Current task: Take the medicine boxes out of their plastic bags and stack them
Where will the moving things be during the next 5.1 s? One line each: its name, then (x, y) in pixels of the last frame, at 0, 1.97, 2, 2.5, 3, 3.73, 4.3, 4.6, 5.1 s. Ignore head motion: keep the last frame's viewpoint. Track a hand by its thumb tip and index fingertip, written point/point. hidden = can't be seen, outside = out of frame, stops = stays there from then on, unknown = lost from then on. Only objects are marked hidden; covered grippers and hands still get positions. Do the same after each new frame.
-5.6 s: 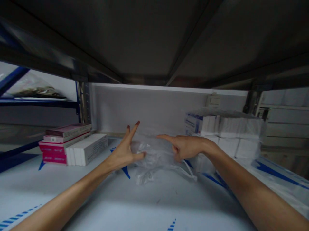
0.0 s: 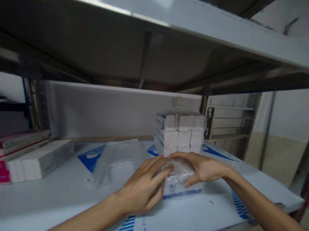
clear plastic bag: (182, 178) (185, 185) (185, 185) (186, 185) (180, 170) (179, 186) (172, 167) (168, 162) (168, 162)
bundle of white and blue medicine boxes: (182, 181) (177, 173) (177, 173) (177, 173) (177, 173) (175, 174) (176, 139) (158, 113) (89, 144)
left hand: (159, 187)/(174, 169) (155, 187)/(164, 176) (154, 187)/(164, 175) (158, 188)/(165, 168) (161, 193)/(163, 165) (154, 183)/(159, 178) (156, 182)/(157, 180) (150, 173)/(153, 168) (33, 153)/(52, 147)

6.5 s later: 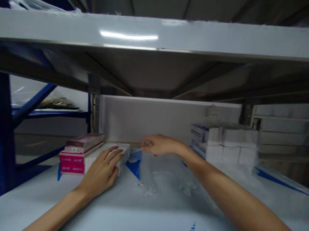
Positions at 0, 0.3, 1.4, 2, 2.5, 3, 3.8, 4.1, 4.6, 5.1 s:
clear plastic bag: (237, 183) (237, 183) (206, 163) (205, 161) (204, 161) (205, 161) (205, 163) (209, 167) (204, 167) (197, 163)
left hand: (116, 165)/(126, 156) (170, 173)/(175, 172) (186, 185)/(187, 182) (188, 185)/(186, 164) (179, 174)/(184, 164) (176, 169)/(177, 172) (182, 178)/(181, 165) (183, 173)/(178, 173) (171, 156)/(166, 161) (168, 158)/(164, 159)
right hand: (143, 149)/(142, 148) (225, 206)/(197, 181) (191, 129)/(191, 127) (192, 124)/(191, 123) (191, 125)/(191, 123) (194, 124)/(193, 122) (199, 120)/(200, 118) (203, 117)/(206, 115) (204, 120)/(205, 117) (202, 118)/(204, 116)

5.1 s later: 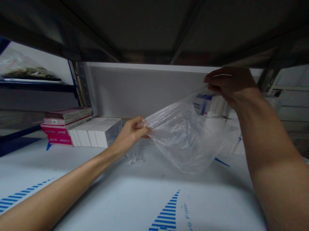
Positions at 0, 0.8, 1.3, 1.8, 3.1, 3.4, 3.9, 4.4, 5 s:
clear plastic bag: (188, 133) (158, 129) (162, 137) (155, 126) (136, 136) (146, 123) (153, 131) (152, 136) (150, 138)
left hand: (153, 129)/(148, 129) (146, 122)/(140, 106) (150, 152)/(156, 127) (144, 124)/(144, 118) (120, 109)/(124, 106) (133, 118)/(128, 105) unknown
right hand: (204, 80)/(207, 77) (180, 136)/(162, 106) (180, 141)/(161, 114) (173, 131)/(158, 117) (144, 110)/(144, 111) (161, 108)/(162, 101) (167, 122)/(165, 118) (155, 126)/(156, 119) (149, 136)/(154, 128)

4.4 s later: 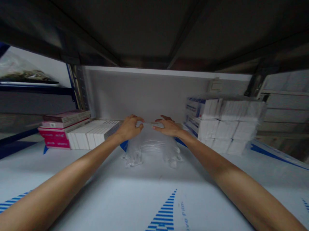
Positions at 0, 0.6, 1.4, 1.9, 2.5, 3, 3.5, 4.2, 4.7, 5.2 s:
clear plastic bag: (202, 107) (202, 107) (202, 107) (201, 105) (198, 106) (197, 105) (223, 133) (235, 185) (232, 186) (230, 189)
bundle of white and blue medicine boxes: (202, 108) (202, 108) (202, 108) (201, 106) (198, 107) (197, 106) (225, 135) (237, 185) (235, 185) (230, 181)
left hand: (143, 125)/(144, 121) (144, 136)/(143, 131) (149, 132)/(149, 130) (184, 153)/(191, 146) (182, 163)/(193, 154) (181, 165)/(191, 157) (182, 162)/(190, 151) (203, 191)/(221, 175) (209, 206)/(210, 199) (196, 189)/(190, 196)
right hand: (153, 128)/(154, 122) (147, 138)/(152, 130) (149, 134)/(148, 125) (205, 110)/(200, 102) (201, 112)/(198, 97) (197, 106)/(198, 92) (235, 140)/(238, 115) (254, 206)/(228, 158) (248, 190)/(237, 178) (298, 224)/(288, 213)

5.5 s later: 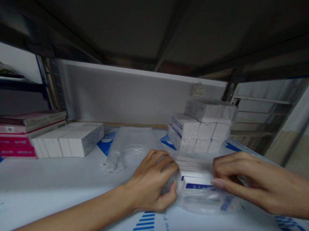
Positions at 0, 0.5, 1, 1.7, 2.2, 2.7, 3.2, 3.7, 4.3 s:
clear plastic bag: (205, 189) (206, 193) (197, 185) (178, 164) stops
bundle of white and blue medicine boxes: (205, 182) (209, 187) (214, 173) (194, 111) (87, 108) (44, 126) (44, 126) (45, 125) (26, 117)
left hand: (175, 186)/(179, 174) (179, 185)/(179, 157) (177, 185)/(183, 163) (181, 173)/(175, 159) (76, 132)/(80, 106) (33, 132)/(50, 112) (35, 130)/(53, 113) (32, 131)/(48, 113) (66, 113)/(79, 108)
right hand: (221, 191)/(222, 191) (183, 192)/(173, 158) (216, 165)/(190, 139) (215, 87)/(208, 87) (84, 76)/(111, 92) (52, 110)/(71, 111) (62, 108)/(73, 109) (73, 107)/(79, 108) (78, 103)/(88, 97)

